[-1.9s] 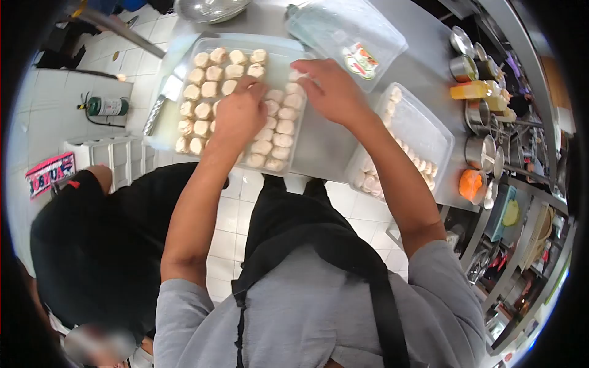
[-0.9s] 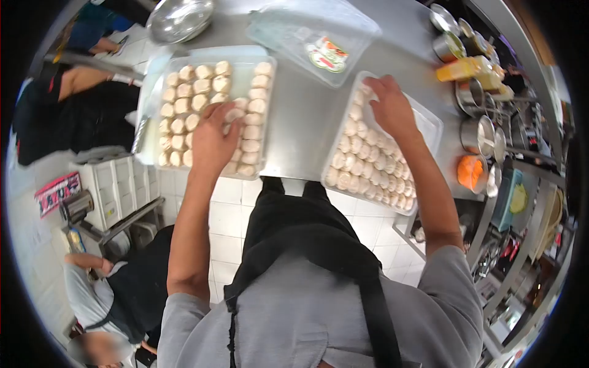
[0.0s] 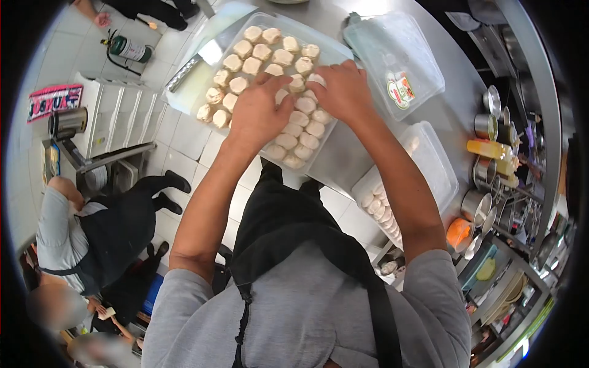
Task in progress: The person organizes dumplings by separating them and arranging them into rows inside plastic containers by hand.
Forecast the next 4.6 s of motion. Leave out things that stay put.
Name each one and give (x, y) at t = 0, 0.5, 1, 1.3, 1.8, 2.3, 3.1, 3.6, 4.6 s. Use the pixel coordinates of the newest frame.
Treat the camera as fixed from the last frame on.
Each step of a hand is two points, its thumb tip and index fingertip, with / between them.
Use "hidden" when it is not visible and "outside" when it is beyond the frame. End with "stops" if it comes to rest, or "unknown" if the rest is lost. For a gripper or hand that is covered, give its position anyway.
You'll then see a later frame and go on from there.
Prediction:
pale round dumpling: hidden hidden (417, 143) (417, 152) (408, 120) (327, 71) (327, 71) (327, 71) hidden
pale round dumpling: hidden hidden (408, 153) (408, 153) hidden hidden (415, 151) (427, 154) (330, 60)
left hand: (290, 98)/(288, 81) (315, 88)/(319, 81) (320, 92)/(326, 72) (322, 91)/(329, 71) (319, 92)/(321, 67) (317, 83)/(318, 61) (330, 72)/(333, 52) (322, 76)/(323, 61) (258, 168)/(265, 151)
right hand: (314, 83)/(319, 73) (402, 87)/(403, 79) (421, 154)/(419, 137) (418, 163)/(420, 146) (407, 127)/(409, 114) (350, 71)/(350, 57) (414, 155)/(415, 144) (422, 158)/(425, 148) (330, 67)/(335, 54)

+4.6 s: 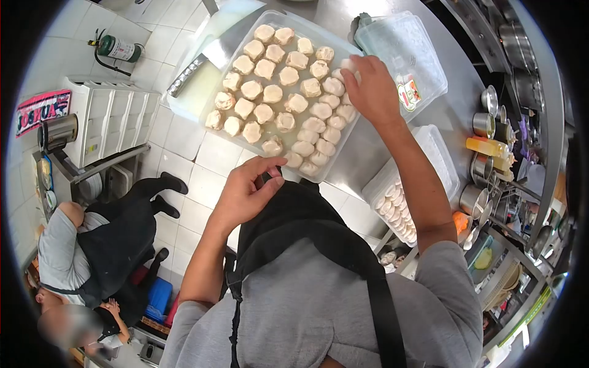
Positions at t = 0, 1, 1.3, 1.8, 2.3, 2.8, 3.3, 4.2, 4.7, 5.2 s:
clear plastic container with rows of dumplings: (410, 187) (410, 187) (410, 187) (411, 182) (410, 180) (408, 184) (449, 249) (426, 228) (425, 227) (417, 219)
frosty clear plastic container: hidden hidden hidden hidden hidden hidden (405, 181) (405, 177) (391, 166) (390, 161)
translucent plastic lid with small white sticker: hidden hidden hidden hidden hidden hidden (408, 179) (408, 174) (393, 164) (392, 158)
slab of stuck-together dumplings: hidden hidden hidden hidden hidden hidden (398, 203) (393, 193) (377, 190) (372, 183)
left hand: (279, 181)/(285, 162) (376, 185)/(384, 161) (384, 188)/(386, 159) (388, 159)/(380, 152) (406, 150)/(387, 143) (395, 154)/(384, 153) (381, 158)/(371, 149) (390, 166)/(385, 165) (362, 149)/(362, 153) (355, 140)/(356, 139)
right hand: (347, 73)/(353, 60) (435, 199)/(438, 193) (452, 209)/(456, 204) (430, 216)/(429, 213) (429, 216)/(425, 218) (433, 220)/(429, 210) (450, 286)/(446, 272) (441, 267)/(436, 255) (439, 263)/(435, 251) (434, 253)/(429, 242)

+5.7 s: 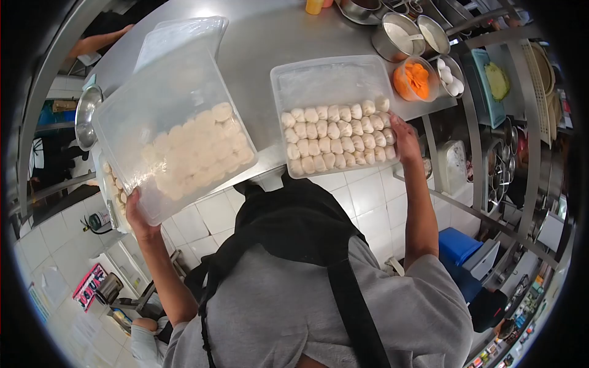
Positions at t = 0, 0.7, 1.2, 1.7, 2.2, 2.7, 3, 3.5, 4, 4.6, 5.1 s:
clear plastic container with rows of dumplings: (335, 117) (326, 106) stops
frosty clear plastic container: (175, 136) (197, 158) (195, 148) (195, 143) (179, 151) (177, 129) (177, 123) (201, 111) (204, 128) stops
translucent plastic lid with small white sticker: (172, 132) (199, 147) (200, 137) (214, 128) (214, 110) (259, 12) (267, 21) (243, 31) (251, 29) stops
slab of stuck-together dumplings: (202, 158) (231, 169) (226, 158) (239, 150) (238, 133) (238, 133) (238, 133) (238, 133) (238, 133) (237, 144) (242, 146)
left hand: (134, 191)/(142, 178) (162, 212)/(171, 196) (162, 180)/(168, 174) (175, 180)/(158, 172) (149, 180)/(154, 171) (175, 175)/(168, 167) (190, 151)/(176, 139) (203, 134)/(199, 143) (205, 126)/(189, 114) (197, 115)/(198, 123) (198, 116)/(199, 124)
right hand: (393, 115)/(382, 111) (319, 147)/(314, 120) (260, 128)/(255, 106) (231, 103)/(249, 74) (243, 64)/(245, 55) (305, 5)/(303, 5) (311, 13)/(310, 12) (281, 28)/(288, 20) (212, 96)/(239, 104) (213, 105)/(232, 107) (212, 104)/(239, 114)

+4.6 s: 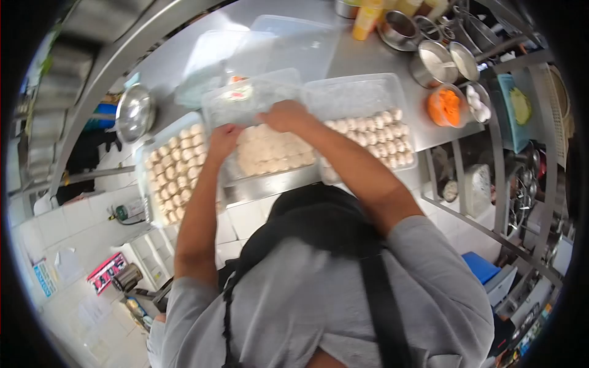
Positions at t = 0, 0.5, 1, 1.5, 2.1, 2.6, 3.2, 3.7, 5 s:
slab of stuck-together dumplings: (276, 155) (281, 157) (283, 171) (277, 163) (278, 173) stops
left hand: (241, 126)/(241, 132) (242, 126)/(242, 133) (259, 143)/(248, 153) (256, 153)/(256, 145) (259, 165)/(256, 157) (259, 166)/(258, 157) (260, 167)/(258, 156) (260, 170)/(259, 160) (250, 173)/(248, 159)
right hand: (257, 118)/(274, 121) (256, 117)/(280, 128) (256, 141)/(278, 141) (279, 151)/(283, 143) (280, 161)/(287, 149) (280, 161)/(284, 151) (281, 162)/(282, 150) (276, 165)/(281, 154) (284, 161)/(281, 146)

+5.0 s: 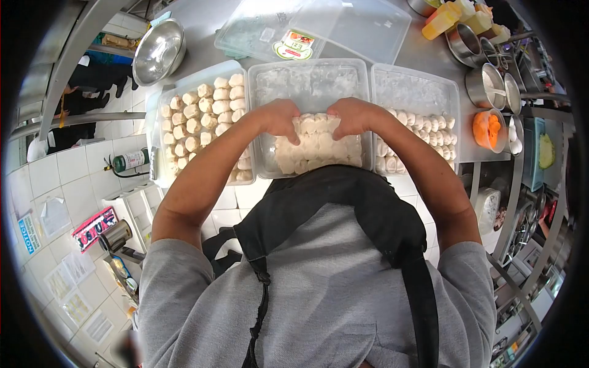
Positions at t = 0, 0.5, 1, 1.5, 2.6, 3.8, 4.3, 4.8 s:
slab of stuck-together dumplings: (318, 151) (317, 151) (318, 149) (319, 148) (421, 129) (410, 93) (403, 91) (403, 91)
strip of stuck-together dumplings: (318, 121) (312, 121) (310, 113) (314, 94) stops
left hand: (294, 144)/(293, 128) (285, 138)/(290, 122) (286, 125)/(289, 109) (292, 143)/(270, 117) (403, 89)/(386, 91) (399, 65)/(380, 69) (358, 98)/(350, 96) (290, 114)/(271, 99)
right hand: (337, 139)/(333, 122) (334, 135)/(329, 114) (330, 116)/(330, 102) (348, 127)/(364, 113) (449, 121)/(452, 101) (426, 83)/(432, 74) (438, 88)/(442, 80) (401, 103)/(401, 82)

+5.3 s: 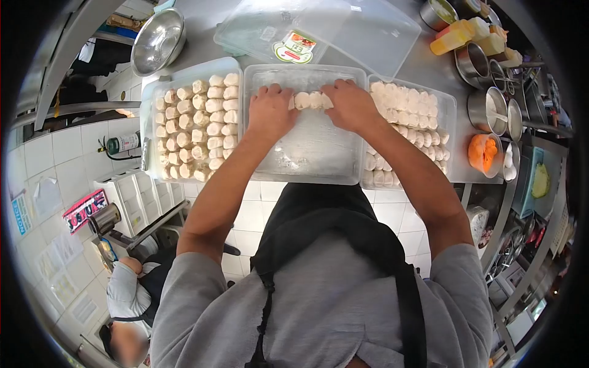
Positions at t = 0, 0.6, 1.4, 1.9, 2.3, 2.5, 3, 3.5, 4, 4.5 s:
strip of stuck-together dumplings: (310, 100) (312, 105) (311, 107) (303, 108) (300, 108) (303, 108) (303, 121) (293, 106) (297, 108) (299, 110)
pair of stuck dumplings: hidden (330, 108) (458, 113) (443, 106) stops
left hand: (294, 114)/(289, 96) (304, 115)/(301, 96) (309, 124)/(307, 96) (296, 127)/(290, 100) (290, 132)/(278, 102) (295, 125)/(290, 96) (300, 129)/(303, 115) (294, 115)/(291, 99) (298, 117)/(293, 98) (301, 118)/(296, 101)
right hand: (332, 110)/(327, 93) (331, 117)/(331, 103) (449, 111)/(461, 107) (450, 108)/(457, 98) (403, 106)/(407, 86) (327, 118)/(319, 97) (321, 131)/(310, 121) (444, 122)/(451, 106) (447, 125)/(452, 111) (445, 126)/(454, 119)

